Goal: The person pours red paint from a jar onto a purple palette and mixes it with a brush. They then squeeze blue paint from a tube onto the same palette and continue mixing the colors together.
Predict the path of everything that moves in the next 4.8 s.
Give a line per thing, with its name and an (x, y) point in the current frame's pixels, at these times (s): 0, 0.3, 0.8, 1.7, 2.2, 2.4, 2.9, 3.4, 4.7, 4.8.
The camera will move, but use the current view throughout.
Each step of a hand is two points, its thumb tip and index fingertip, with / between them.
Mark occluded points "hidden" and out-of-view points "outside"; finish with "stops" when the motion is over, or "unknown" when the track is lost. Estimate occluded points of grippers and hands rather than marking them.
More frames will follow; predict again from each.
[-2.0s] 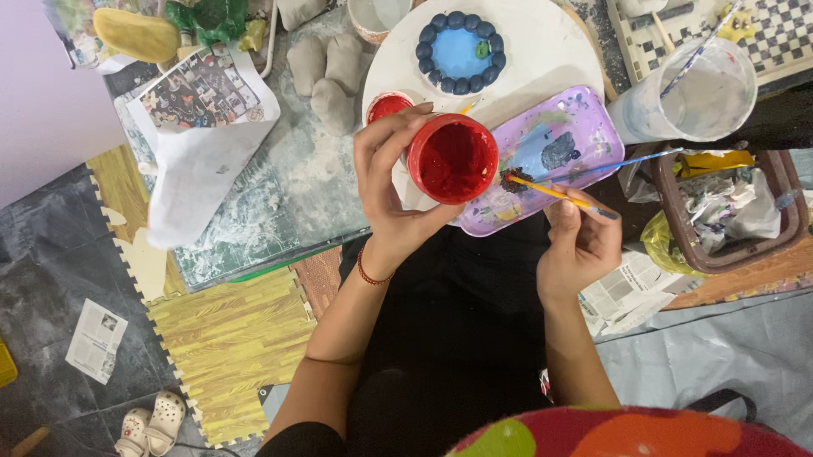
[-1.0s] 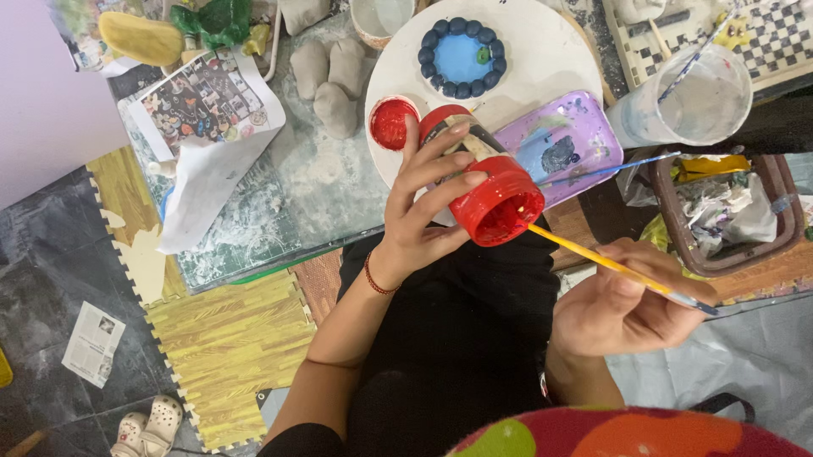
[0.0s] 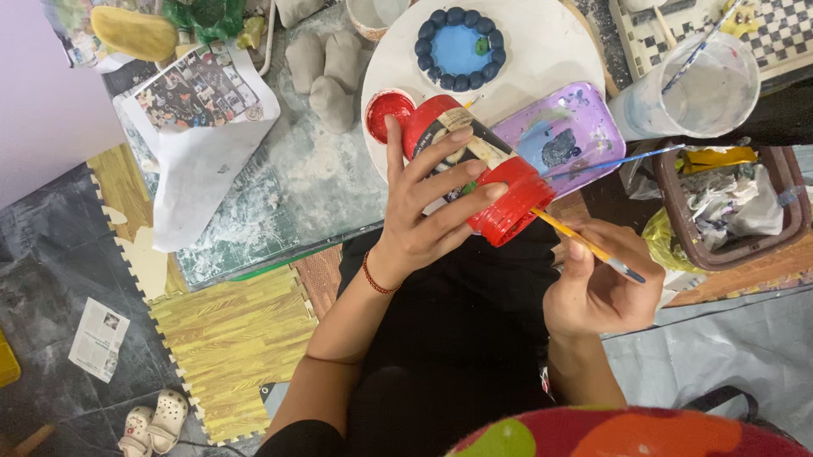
red paint jar: (476, 168) (475, 167) (442, 152) (437, 154) (439, 155) (439, 153) (435, 146) (436, 145) (396, 112) (374, 68)
yellow paintbrush with grey end: (584, 244) (584, 235) (607, 225) (566, 195) (571, 198) (571, 198) (559, 195) (556, 189) (580, 188) (583, 187)
left hand: (481, 207)/(497, 192) (478, 206)/(496, 191) (470, 184)/(460, 165) (462, 186)/(448, 173) (462, 184)/(449, 170) (459, 178)/(451, 170) (464, 183)/(423, 147) (463, 180)/(426, 144) (435, 147)/(363, 82) (420, 116)/(345, 53)
right hand: (577, 237)/(605, 237) (578, 236)/(599, 240) (641, 229)/(637, 231) (577, 187)/(582, 177) (586, 192)/(593, 186) (588, 191)/(595, 187) (575, 190)/(584, 190) (568, 181)/(578, 180) (604, 182)/(612, 184) (607, 180)/(615, 185)

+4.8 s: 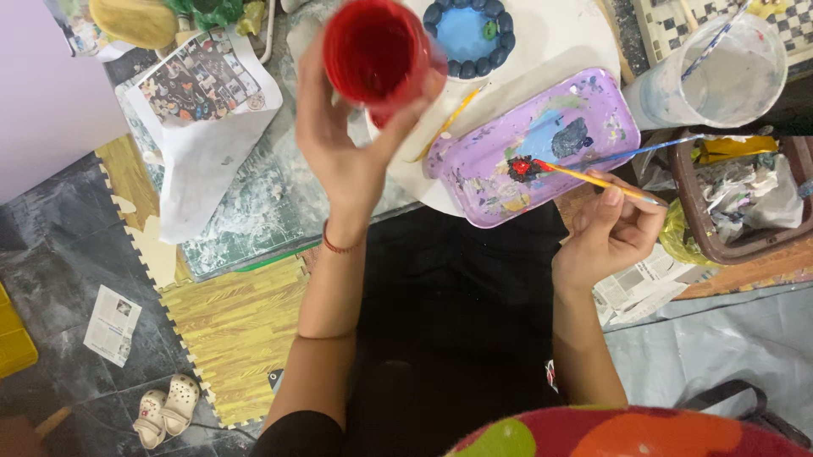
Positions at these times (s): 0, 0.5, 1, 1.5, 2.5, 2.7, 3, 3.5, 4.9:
red paint jar: (380, 56) (372, 7) (379, 25) stops
yellow paintbrush with grey end: (598, 183) (625, 146) (628, 113) (544, 167) (464, 145) (465, 143) (462, 139) (465, 136) (470, 143)
long blue paintbrush: (629, 152) (629, 152) (629, 152) (605, 161) (578, 171) (591, 174) (614, 176) (591, 202) (787, 91)
left hand: (427, 107)/(349, 40) (410, 33)/outside (422, 59)/outside (526, 196)/(533, 172) (476, 158)/(465, 151) (477, 157)/(468, 149) (474, 154)/(467, 143) (476, 152)/(472, 140) (481, 158)/(473, 147)
right hand: (624, 176)/(632, 181) (651, 146)/(655, 153) (635, 116)/(649, 119) (536, 170)/(558, 161) (587, 183)/(594, 174) (588, 185)/(596, 172) (618, 183)/(631, 168) (598, 228)/(596, 229) (803, 89)/(804, 92)

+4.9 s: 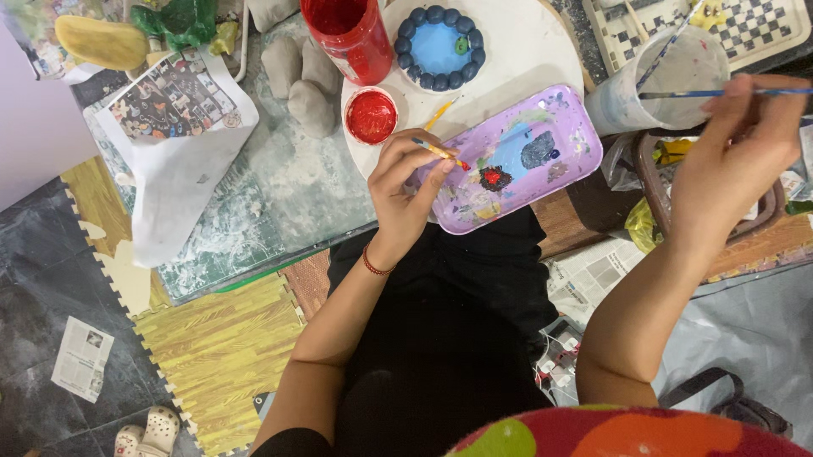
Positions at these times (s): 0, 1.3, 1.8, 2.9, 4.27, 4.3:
yellow paintbrush with grey end: (441, 152) (463, 160) stops
long blue paintbrush: (722, 93) (600, 205) (599, 212) (601, 192) stops
left hand: (452, 166)/(443, 156) (471, 178)/(469, 160) (474, 178)/(473, 160) (476, 178)/(475, 162) (472, 173)/(468, 157) (472, 173)/(468, 157)
right hand: (737, 90)/(739, 93) (593, 195)/(595, 197) (592, 204)/(596, 203) (619, 181)/(614, 193) (620, 191)/(613, 196) (620, 192)/(612, 198)

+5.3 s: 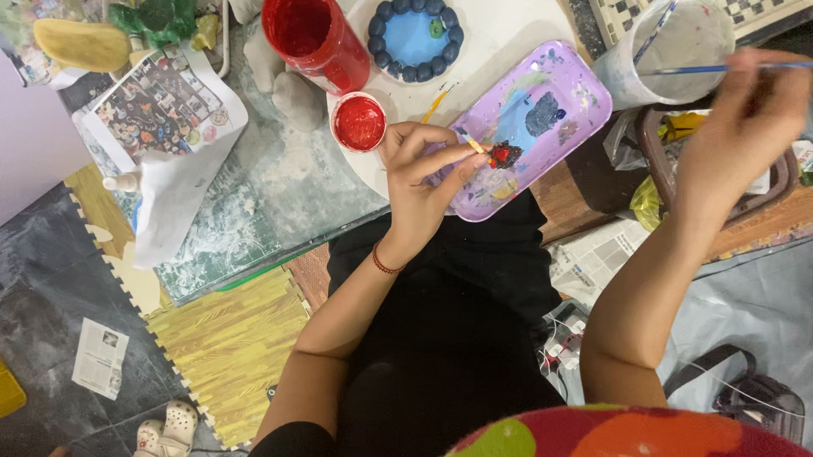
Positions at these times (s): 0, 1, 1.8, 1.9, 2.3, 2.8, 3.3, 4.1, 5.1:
yellow paintbrush with grey end: (476, 147) (462, 154) (466, 156) (467, 156) (463, 156) (466, 157) (467, 157) (465, 156) (460, 156)
long blue paintbrush: (724, 69) (632, 166) (622, 172) (625, 173) (632, 172) (638, 174) (636, 176) (632, 174) (754, 110)
right hand: (744, 81)/(732, 80) (629, 160)/(628, 157) (613, 169)/(618, 160) (617, 169)/(620, 160) (630, 169)/(632, 156) (633, 170)/(636, 154) (632, 175)/(635, 161) (635, 172)/(635, 161) outside/(770, 156)

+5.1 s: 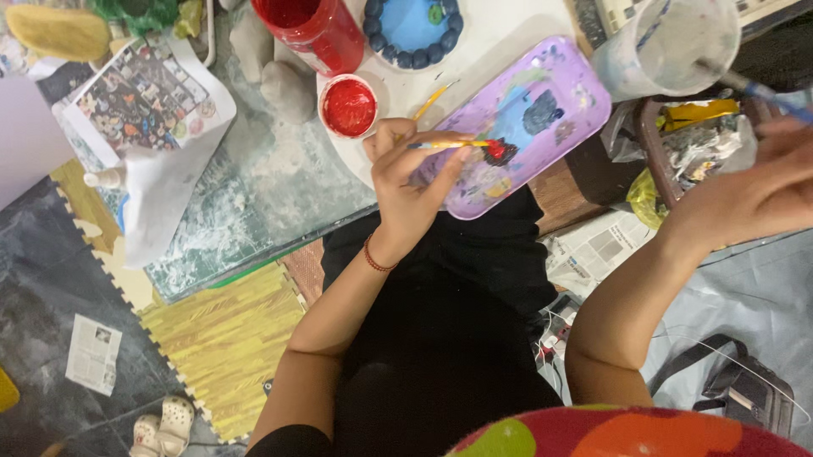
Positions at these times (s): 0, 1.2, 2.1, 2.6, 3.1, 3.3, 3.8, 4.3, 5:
yellow paintbrush with grey end: (455, 145) (564, 158) (548, 157) (541, 171) (548, 172) (542, 171) stops
long blue paintbrush: (760, 93) (658, 17) stops
left hand: (469, 156)/(461, 138) (461, 154)/(466, 122) (451, 151)/(455, 133) (448, 147)/(459, 134) (447, 144)/(458, 133) (444, 142)/(458, 131) stops
right hand: outside/(775, 141) (549, 160)/(566, 153) (554, 159)/(557, 157) (541, 174)/(546, 165) (544, 169)/(550, 163) (539, 164)/(547, 158) (544, 164)/(551, 160) stops

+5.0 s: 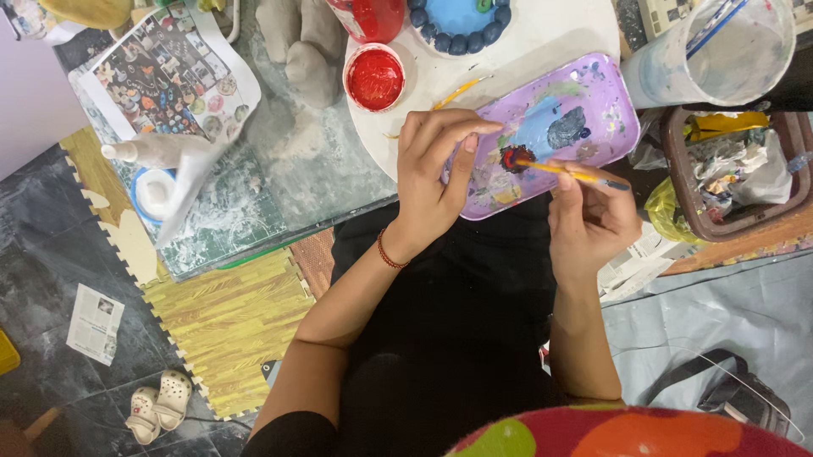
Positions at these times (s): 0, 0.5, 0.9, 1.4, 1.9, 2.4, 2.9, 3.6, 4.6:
yellow paintbrush with grey end: (570, 173) (574, 172) (562, 176) (558, 183) (557, 178) (562, 179) (566, 183) (579, 178) (567, 174)
right hand: (573, 166)/(580, 165) (566, 167)/(577, 165) (560, 170)/(577, 166) (556, 178)/(571, 172) (557, 176)/(571, 168) (557, 174)/(573, 166) (560, 172)/(573, 168) (577, 175)/(593, 172) (563, 162)/(579, 155)

